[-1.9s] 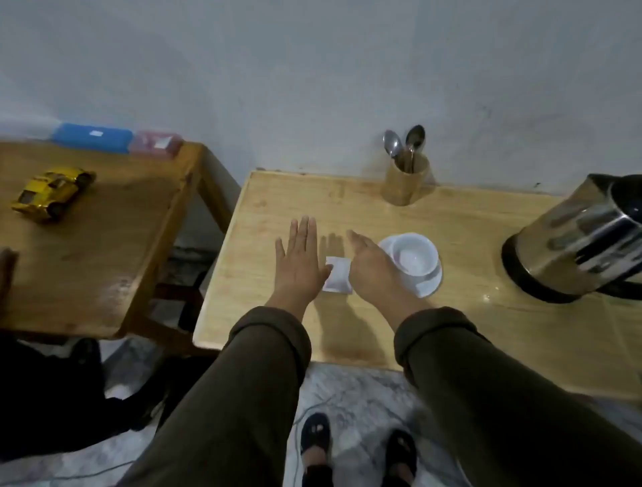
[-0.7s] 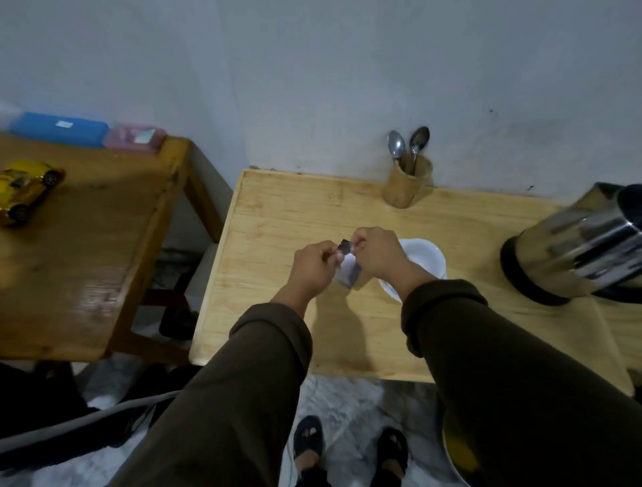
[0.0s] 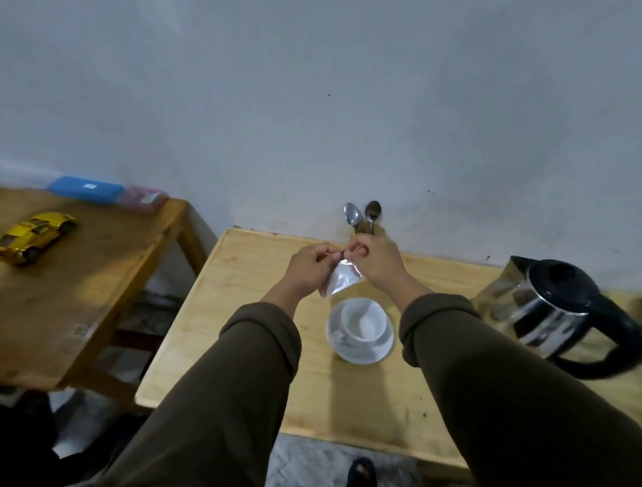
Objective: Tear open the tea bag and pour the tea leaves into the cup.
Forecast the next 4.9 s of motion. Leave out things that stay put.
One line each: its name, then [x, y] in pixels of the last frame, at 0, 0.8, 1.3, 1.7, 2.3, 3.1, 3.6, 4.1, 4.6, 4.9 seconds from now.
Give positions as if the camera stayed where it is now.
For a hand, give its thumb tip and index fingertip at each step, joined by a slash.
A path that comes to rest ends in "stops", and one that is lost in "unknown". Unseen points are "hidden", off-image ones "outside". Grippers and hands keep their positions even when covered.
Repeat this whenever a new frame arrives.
silver foil tea sachet: [341, 275] [346, 270] [343, 267] [345, 280] [356, 313] [364, 316] [365, 313] [367, 315] [372, 310] [370, 309]
left hand: [337, 254]/[344, 262] [338, 248]/[350, 254] [338, 248]/[349, 255] [336, 261]/[341, 266] [356, 294]/[347, 306] [353, 306]/[357, 303] [353, 283]/[355, 304] [358, 301]/[358, 301] [358, 304]/[362, 306] [358, 303]/[365, 297]
right hand: [352, 254]/[347, 254] [350, 248]/[347, 249] [355, 266]/[356, 265] [362, 280]/[361, 283] [372, 311]/[373, 314] [355, 334]/[369, 323] [381, 312]/[377, 314] [381, 311]/[378, 309] stops

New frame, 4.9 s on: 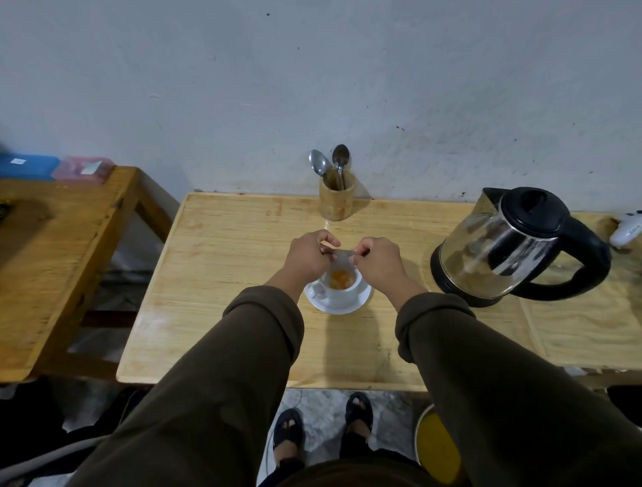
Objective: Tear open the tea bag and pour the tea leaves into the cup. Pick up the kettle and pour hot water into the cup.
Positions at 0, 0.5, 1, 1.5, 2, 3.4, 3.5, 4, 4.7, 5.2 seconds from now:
silver foil tea sachet: [342, 261] [345, 255] [347, 254] [342, 257] [345, 260] [276, 290] [277, 288] [273, 289] stops
steel electric kettle with black handle: [507, 246] [507, 246] [507, 246] [507, 246] [507, 246] [507, 246] [507, 246] [507, 246] [507, 246] [485, 242]
left hand: [330, 256]/[338, 249] [341, 258]/[344, 254] [342, 254]/[344, 251] [332, 248]/[333, 249] [330, 254]/[331, 256] [259, 303]/[263, 297] [264, 306]/[264, 302] [261, 302]/[259, 300] [329, 327]/[313, 317] [332, 305]/[315, 315]
right hand: [355, 256]/[354, 259] [355, 254]/[351, 254] [355, 254]/[354, 259] [352, 254]/[351, 247] [364, 248]/[363, 262] [271, 310]/[278, 314] [270, 310]/[277, 321] [275, 295]/[275, 287] [462, 230]/[455, 214] [558, 249]/[579, 220]

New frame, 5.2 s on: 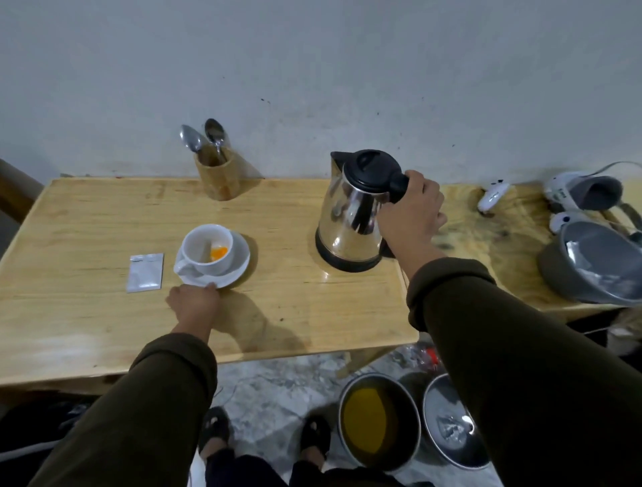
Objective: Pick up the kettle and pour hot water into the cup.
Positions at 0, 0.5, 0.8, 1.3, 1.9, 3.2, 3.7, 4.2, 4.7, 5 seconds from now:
steel electric kettle with black handle: [361, 211] [361, 211] [355, 209] [321, 218] [304, 222] stops
left hand: [210, 283]/[195, 295] [223, 282]/[195, 291] stops
right hand: [390, 202]/[406, 175] [407, 208]/[415, 199] [399, 198]/[402, 183] [352, 187]/[349, 174] [313, 174]/[303, 166] [296, 168]/[286, 156] [294, 168]/[285, 156] [299, 166]/[288, 153] stops

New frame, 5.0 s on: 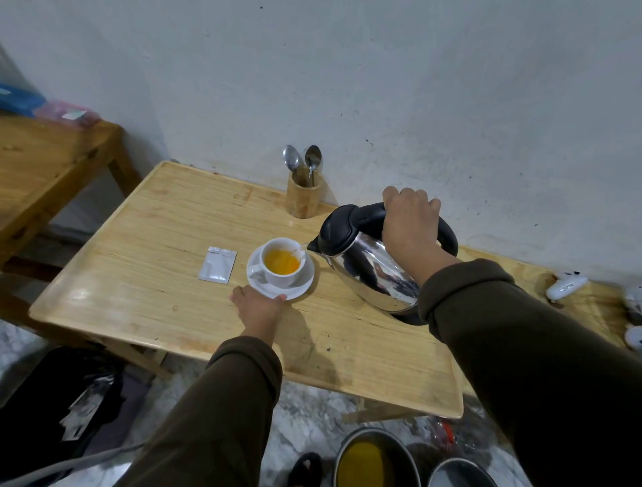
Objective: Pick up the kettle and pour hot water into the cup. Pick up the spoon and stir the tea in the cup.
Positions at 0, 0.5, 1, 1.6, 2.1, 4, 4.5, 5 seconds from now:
steel electric kettle with black handle: [371, 259] [370, 259] [395, 257] [457, 270] [464, 270] [402, 242] stops
left hand: [284, 294]/[254, 290] [285, 294]/[253, 290] [285, 295]/[248, 284] [306, 284]/[252, 266] [304, 279]/[252, 265] [256, 269]/[259, 271] stops
right hand: [397, 214]/[393, 199] [399, 217]/[393, 202] [440, 234]/[444, 222] [491, 274]/[502, 264] [483, 281]/[498, 271] [316, 184]/[315, 188] unknown

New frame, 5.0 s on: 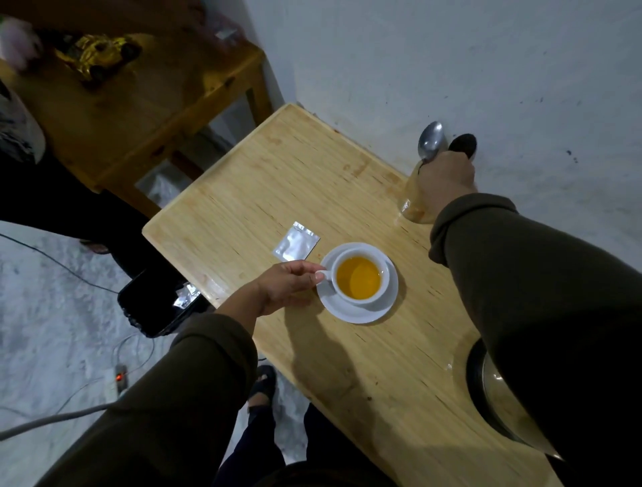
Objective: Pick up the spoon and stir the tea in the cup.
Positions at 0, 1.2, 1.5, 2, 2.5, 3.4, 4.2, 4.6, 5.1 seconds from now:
shiny metal spoon: [427, 159] [380, 283] [376, 277] [380, 267] [370, 267] [372, 272] [364, 276] [370, 266] [375, 269]
left hand: [323, 275]/[329, 273] [314, 276]/[333, 252] [314, 278]/[333, 259] [315, 280]/[331, 262] stops
right hand: [430, 160]/[433, 161] [384, 279]/[370, 266] [366, 278]/[365, 259] [374, 264]/[370, 264] [369, 259]/[368, 257] [374, 266]/[367, 274] [368, 268]/[363, 281] [372, 265]/[368, 267] [377, 262]/[375, 259]

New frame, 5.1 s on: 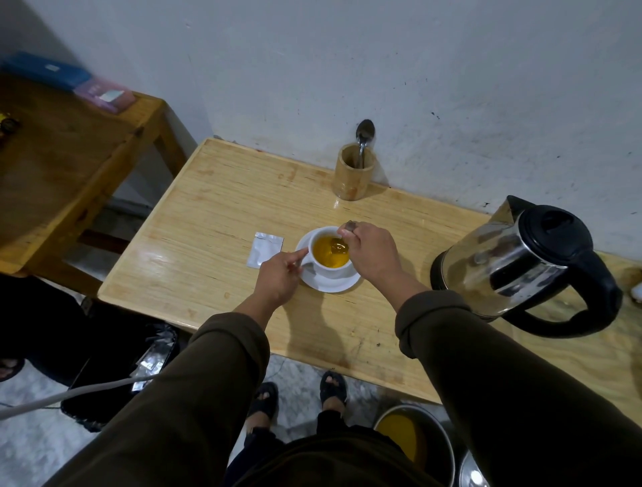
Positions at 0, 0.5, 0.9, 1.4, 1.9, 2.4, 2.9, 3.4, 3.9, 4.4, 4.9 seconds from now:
shiny metal spoon: [343, 237] [344, 236] [337, 244] [337, 242] [336, 237] [341, 235] [342, 246] [343, 263] [344, 290] [338, 300] [375, 303]
left hand: [298, 266]/[306, 250] [296, 266]/[305, 248] [294, 265]/[305, 248] [296, 265]/[305, 249] [298, 266]/[306, 249] [298, 265]/[305, 249] [299, 264]/[306, 247] [299, 264]/[306, 248] [300, 264]/[307, 250] [302, 270]/[307, 251] [319, 287]/[308, 255]
right hand: [345, 227]/[340, 229] [347, 225]/[348, 233] [340, 232]/[338, 247] [339, 236]/[335, 249] [342, 235]/[334, 242] [344, 227]/[337, 232] [343, 236]/[343, 253] [351, 271]/[335, 268] [351, 303]/[346, 296] [342, 319]/[337, 313] [375, 323]/[370, 318]

